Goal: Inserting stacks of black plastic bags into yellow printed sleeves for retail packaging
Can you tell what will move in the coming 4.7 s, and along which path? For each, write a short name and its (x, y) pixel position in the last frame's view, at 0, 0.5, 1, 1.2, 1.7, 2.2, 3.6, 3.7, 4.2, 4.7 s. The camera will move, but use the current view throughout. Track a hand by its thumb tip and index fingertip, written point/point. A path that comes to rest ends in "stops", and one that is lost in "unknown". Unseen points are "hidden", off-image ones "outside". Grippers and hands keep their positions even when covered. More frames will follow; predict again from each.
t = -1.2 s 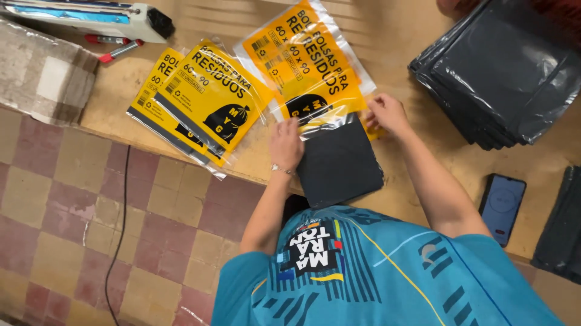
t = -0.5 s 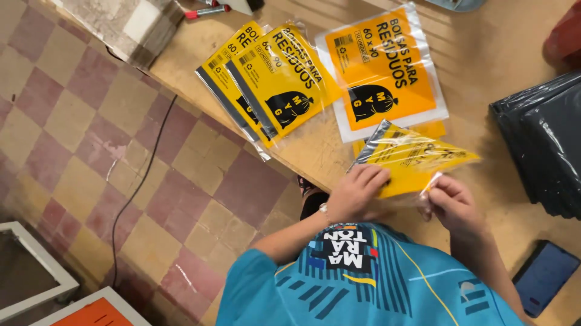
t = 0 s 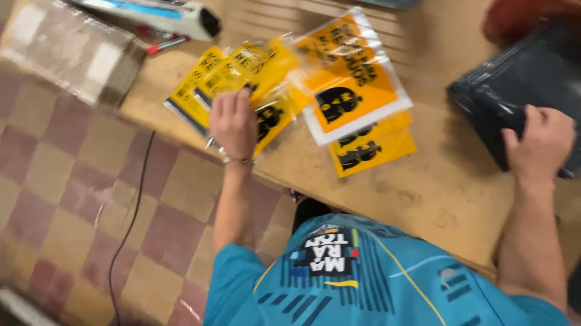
yellow printed sleeve: (250, 74) (235, 98) stops
yellow printed sleeve: (347, 76) (347, 76) (345, 67) (343, 66) (357, 54) (329, 86) (349, 75) (346, 75) (342, 73) (352, 103)
folded stack of black bags: (527, 95) (540, 110) (410, 176) (409, 176) (412, 182) hidden (362, 157) stops
left hand: (243, 96)/(249, 93) (335, 131)/(336, 130) (350, 124)/(346, 110) (353, 119)/(348, 111) (369, 90)/(373, 84) (361, 119)/(358, 117) (320, 140)/(309, 133) (316, 139)/(310, 134) (316, 140)/(312, 134) (321, 170)/(322, 167)
right hand: (508, 130)/(527, 108) (477, 148)/(476, 150) (429, 177)/(450, 153) (431, 178)/(457, 159) (435, 185)/(451, 190) unknown

